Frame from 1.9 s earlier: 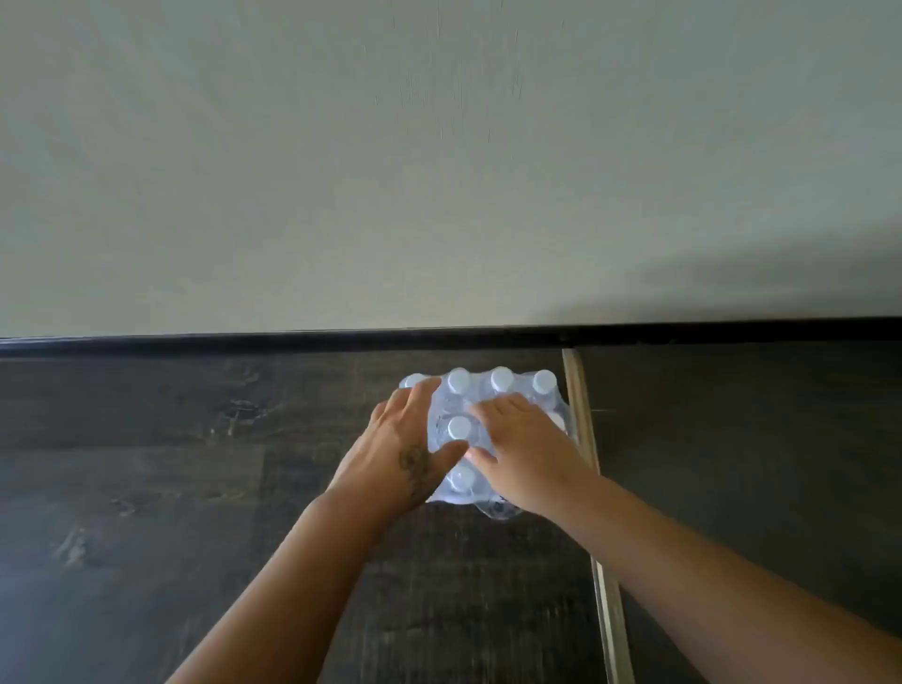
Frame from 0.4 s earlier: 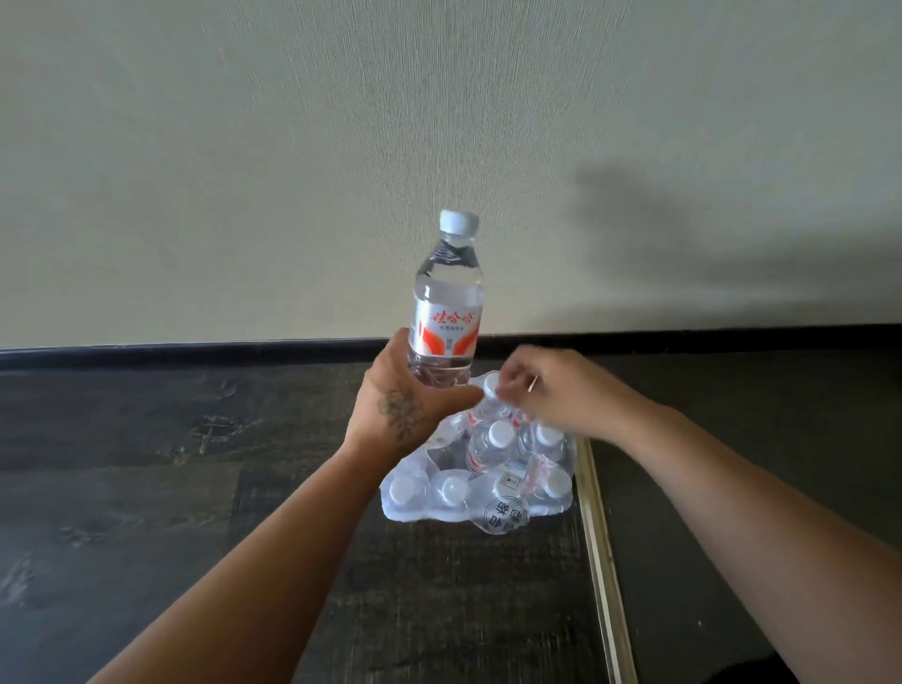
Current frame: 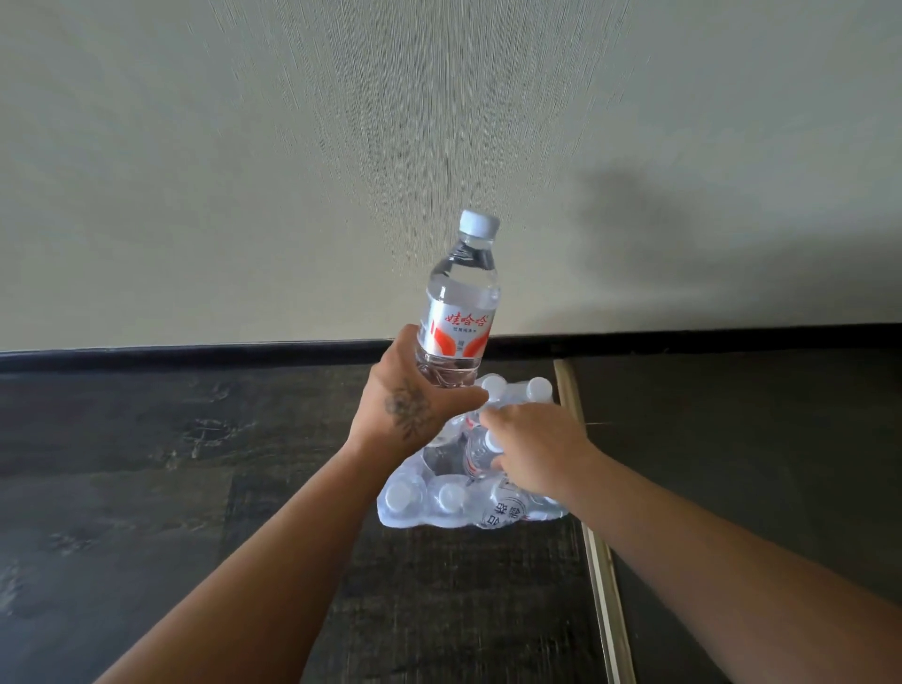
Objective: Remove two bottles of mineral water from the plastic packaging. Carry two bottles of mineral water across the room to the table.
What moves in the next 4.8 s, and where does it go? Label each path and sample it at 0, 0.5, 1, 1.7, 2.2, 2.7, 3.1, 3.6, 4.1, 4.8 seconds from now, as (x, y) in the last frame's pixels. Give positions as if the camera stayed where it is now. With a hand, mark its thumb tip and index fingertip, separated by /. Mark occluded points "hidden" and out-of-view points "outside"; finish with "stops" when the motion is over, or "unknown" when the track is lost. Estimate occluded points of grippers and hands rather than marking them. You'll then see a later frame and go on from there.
clear water bottle with red and white label: (455, 324) (454, 323) (427, 302) (431, 301) (422, 315) (408, 326) (414, 306) hidden hidden hidden
clear water bottle with red and white label: (485, 451) (480, 441) (525, 331) (511, 325) (518, 313) (533, 334) (556, 304) hidden hidden hidden
left hand: (483, 394)/(441, 346) (481, 386)/(435, 340) (461, 373)/(422, 326) (476, 372)/(454, 332) (465, 376)/(436, 334) (447, 378)/(431, 358) (466, 362)/(447, 347) unknown
right hand: (490, 447)/(485, 413) (472, 437)/(488, 407) (552, 247)/(541, 244) (501, 322)/(509, 274) (479, 364)/(504, 309) (510, 365)/(504, 349) (527, 346)/(520, 332) unknown

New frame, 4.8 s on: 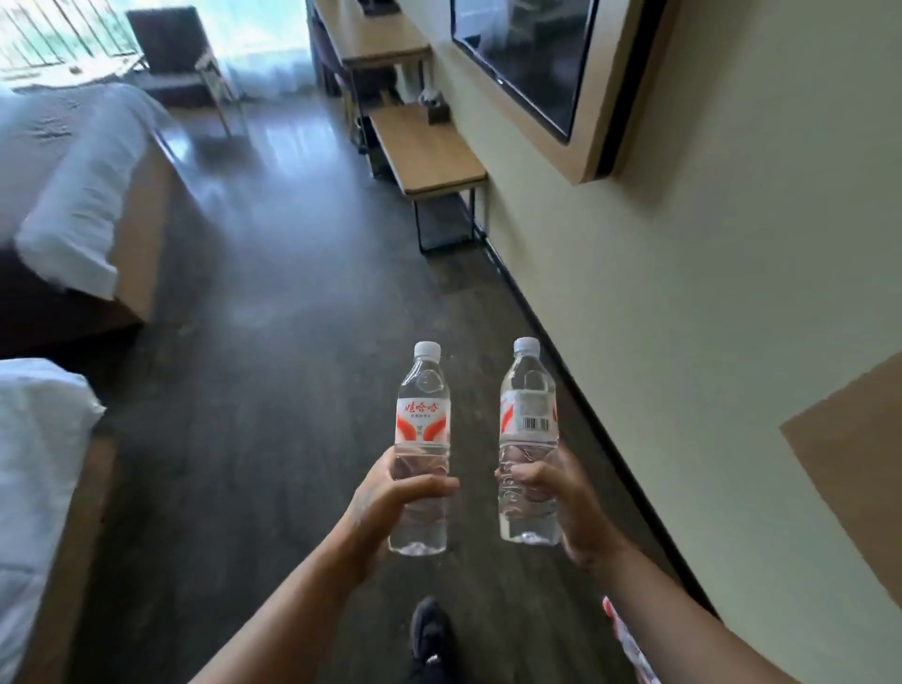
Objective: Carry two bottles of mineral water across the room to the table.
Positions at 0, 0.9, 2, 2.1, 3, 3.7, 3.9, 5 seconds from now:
clear water bottle with red and white label: (421, 448) (247, 213) (216, 49) (215, 40) outside outside outside outside
clear water bottle with red and white label: (528, 443) (309, 201) (257, 42) (255, 35) outside outside outside outside
left hand: (455, 495)/(443, 464) (251, 223)/(267, 230) (221, 52)/(228, 58) (220, 42)/(227, 49) outside/(219, 1) outside outside outside
right hand: (509, 479)/(505, 459) (297, 212)/(306, 218) (249, 44)/(254, 55) (248, 36)/(253, 47) outside/(236, 1) outside outside outside

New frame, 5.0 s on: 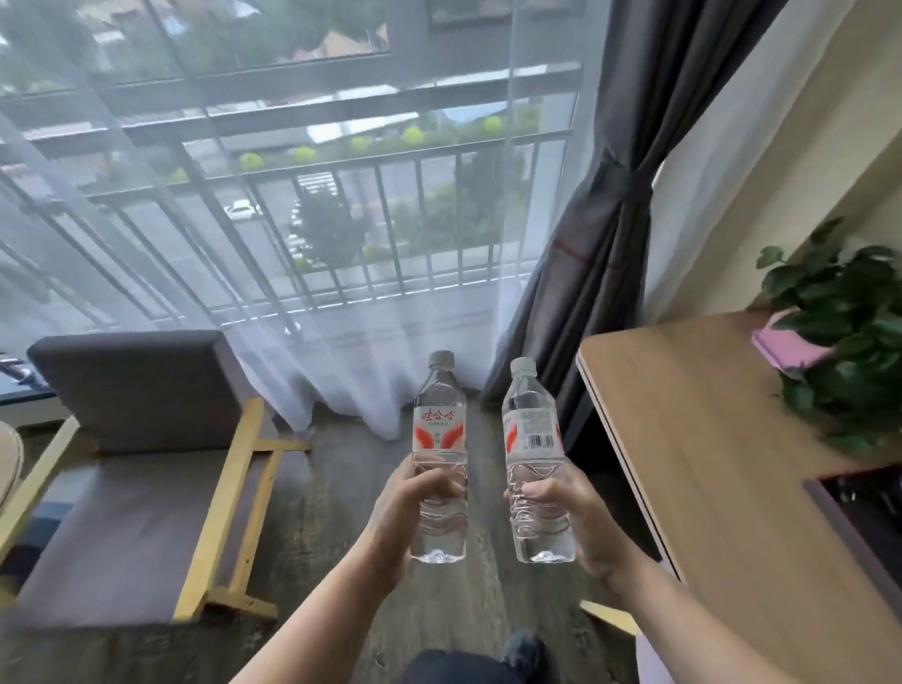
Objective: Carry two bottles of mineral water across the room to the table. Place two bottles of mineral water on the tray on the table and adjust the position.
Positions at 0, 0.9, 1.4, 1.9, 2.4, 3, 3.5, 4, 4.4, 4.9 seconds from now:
clear water bottle with red and white label: (440, 458) (738, 472) (831, 590) outside outside outside outside outside outside outside
clear water bottle with red and white label: (534, 461) (840, 602) outside outside outside outside outside outside outside outside
left hand: (458, 499)/(461, 471) (715, 499)/(730, 499) (798, 611)/(804, 618) (883, 650)/outside outside outside outside outside outside outside
right hand: (522, 491)/(507, 461) (787, 591)/(794, 579) outside outside outside outside outside outside outside outside

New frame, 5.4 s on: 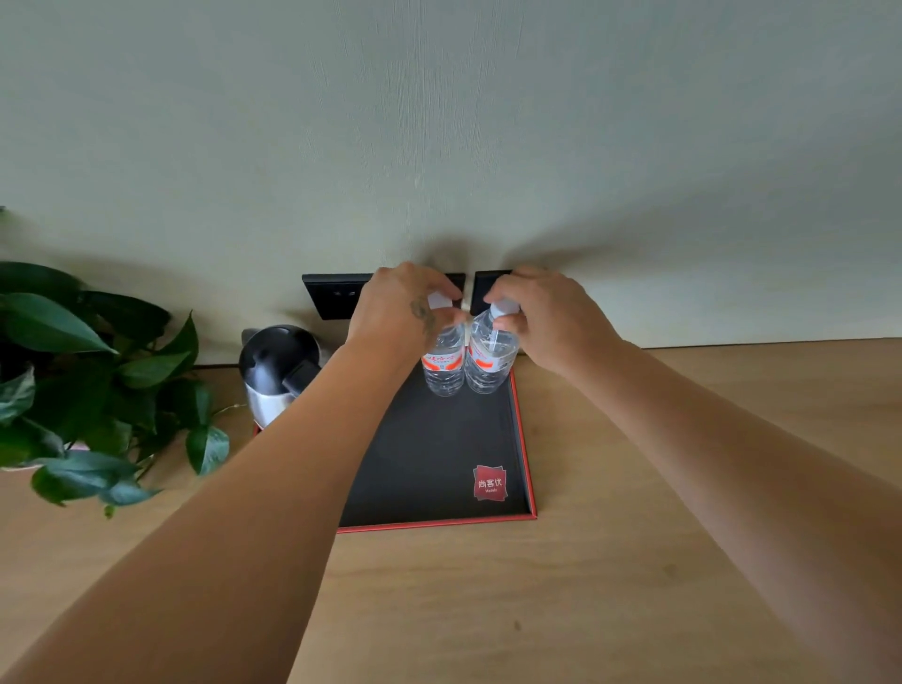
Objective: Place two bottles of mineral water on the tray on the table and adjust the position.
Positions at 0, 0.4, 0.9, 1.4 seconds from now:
left hand: (465, 310)/(452, 293) (474, 311)/(464, 295) (478, 313)/(468, 299) (456, 332)/(457, 295)
right hand: (504, 316)/(493, 296) (496, 315)/(504, 296) (475, 309)/(526, 312) (483, 320)/(507, 296)

